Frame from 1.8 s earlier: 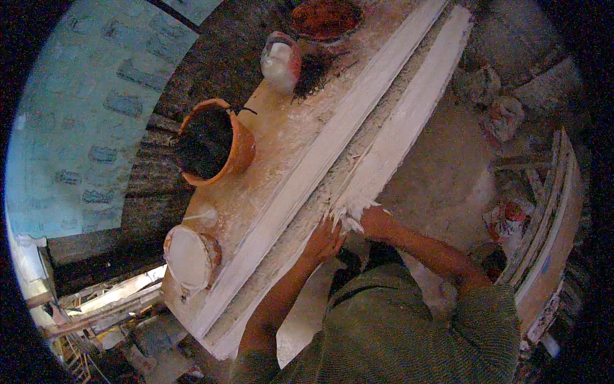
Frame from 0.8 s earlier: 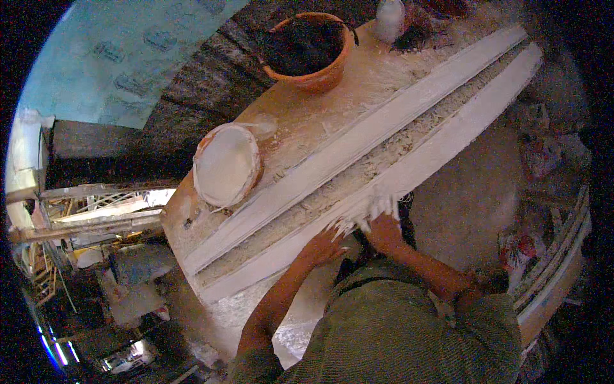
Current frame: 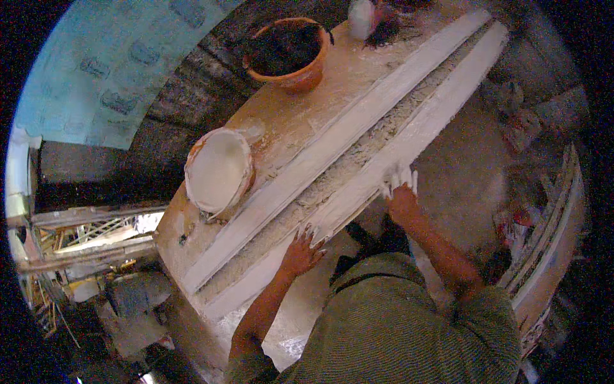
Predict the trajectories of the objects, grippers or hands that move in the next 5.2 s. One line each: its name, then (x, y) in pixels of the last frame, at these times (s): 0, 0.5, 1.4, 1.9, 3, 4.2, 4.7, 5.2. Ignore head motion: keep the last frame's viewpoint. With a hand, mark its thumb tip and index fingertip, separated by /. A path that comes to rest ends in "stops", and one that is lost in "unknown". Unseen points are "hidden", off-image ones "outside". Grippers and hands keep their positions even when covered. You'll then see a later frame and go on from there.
left hand: (325, 252)/(324, 238) (361, 212)/(361, 198) (336, 233)/(330, 216) (355, 220)/(355, 206) (430, 138)/(425, 128) (451, 105)/(443, 97) (471, 83)/(465, 75) (447, 125)/(435, 114)
right hand: (384, 198)/(395, 193) (366, 207)/(374, 203) (369, 200)/(375, 185) (372, 204)/(384, 202) (431, 129)/(435, 133) (468, 84)/(469, 86) (475, 74)/(478, 75) (454, 101)/(461, 104)

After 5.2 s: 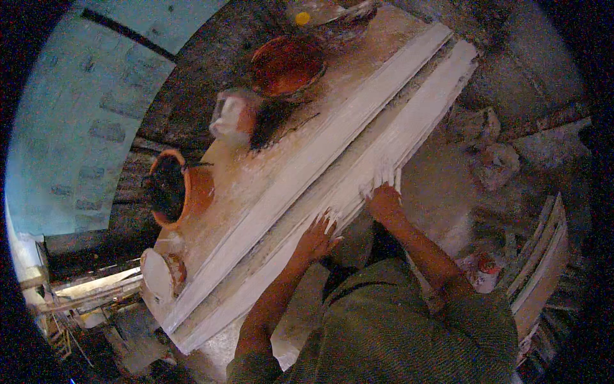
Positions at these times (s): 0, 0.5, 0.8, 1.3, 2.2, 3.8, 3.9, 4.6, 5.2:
left hand: (340, 239)/(333, 222) (281, 302)/(273, 285) (269, 304)/(261, 288) (279, 294)/(273, 276) (328, 256)/(325, 236) (365, 194)/(359, 176) (359, 197)/(353, 178) (396, 143)/(388, 128) (436, 115)/(432, 102)
right hand: (365, 197)/(379, 192) (311, 264)/(323, 249) (310, 257)/(326, 246) (302, 270)/(313, 263) (367, 173)/(379, 171) (370, 160)/(378, 161) (370, 157)/(378, 157) (403, 125)/(405, 125) (444, 79)/(449, 82)

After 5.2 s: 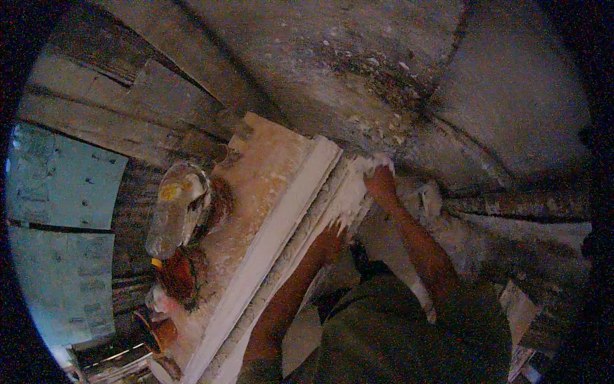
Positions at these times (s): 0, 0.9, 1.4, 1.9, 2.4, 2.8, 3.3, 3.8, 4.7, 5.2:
left hand: (348, 243)/(345, 223) (369, 259)/(361, 237) (287, 382)/(282, 366) outside outside outside outside outside outside outside
right hand: (360, 179)/(370, 176) (383, 171)/(393, 168) (309, 337)/(324, 329) outside/(298, 374) outside outside outside outside outside outside

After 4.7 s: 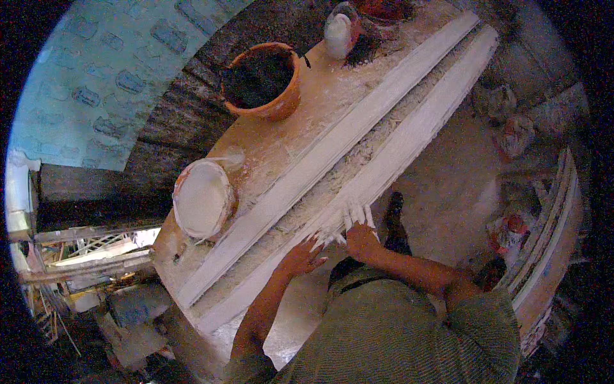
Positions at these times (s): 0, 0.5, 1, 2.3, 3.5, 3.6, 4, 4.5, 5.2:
left hand: (326, 260)/(321, 242) (306, 269)/(299, 250) (342, 231)/(334, 211) (400, 161)/(393, 141) (310, 252)/(297, 236) (309, 254)/(296, 239) (311, 257)/(303, 241) (304, 260)/(299, 247) (358, 201)/(360, 188)
right hand: (336, 235)/(345, 209) (322, 245)/(326, 218) (361, 209)/(374, 195) (434, 172)/(444, 156) (377, 188)/(386, 178) (371, 187)/(380, 178) (343, 220)/(356, 211) (332, 233)/(339, 210) (387, 191)/(398, 174)

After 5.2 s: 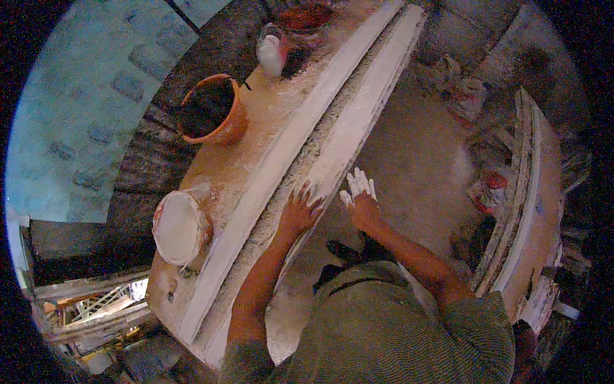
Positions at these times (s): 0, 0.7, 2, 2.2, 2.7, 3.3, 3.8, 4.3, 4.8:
left hand: (321, 211)/(320, 198) (312, 231)/(310, 218) (365, 151)/(354, 140) (358, 165)/(348, 154) (392, 106)/(386, 97) (363, 170)/(352, 161) (355, 168)/(344, 157) (394, 93)/(383, 87) (377, 142)/(366, 134)
right hand: (343, 194)/(351, 175) (318, 203)/(332, 199) (367, 126)/(372, 127) (361, 148)/(364, 147) (402, 80)/(408, 70) (370, 148)/(376, 141) (345, 151)/(355, 147) (395, 80)/(397, 82) (382, 119)/(390, 116)

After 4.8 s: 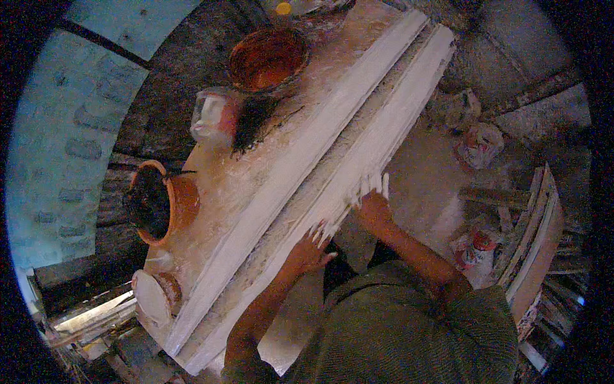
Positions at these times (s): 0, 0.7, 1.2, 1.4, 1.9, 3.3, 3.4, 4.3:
left hand: (336, 254)/(330, 234) (324, 250)/(322, 233) (392, 155)/(389, 138) (414, 124)/(407, 110) (405, 141)/(400, 129) (428, 83)/(420, 77) (428, 86)/(419, 79) (430, 92)/(426, 84)
right hand: (356, 207)/(368, 199) (327, 237)/(339, 232) (391, 126)/(398, 132) (414, 87)/(417, 96) (401, 133)/(405, 133) (433, 71)/(436, 65) (436, 64)/(441, 59) (426, 89)/(431, 92)

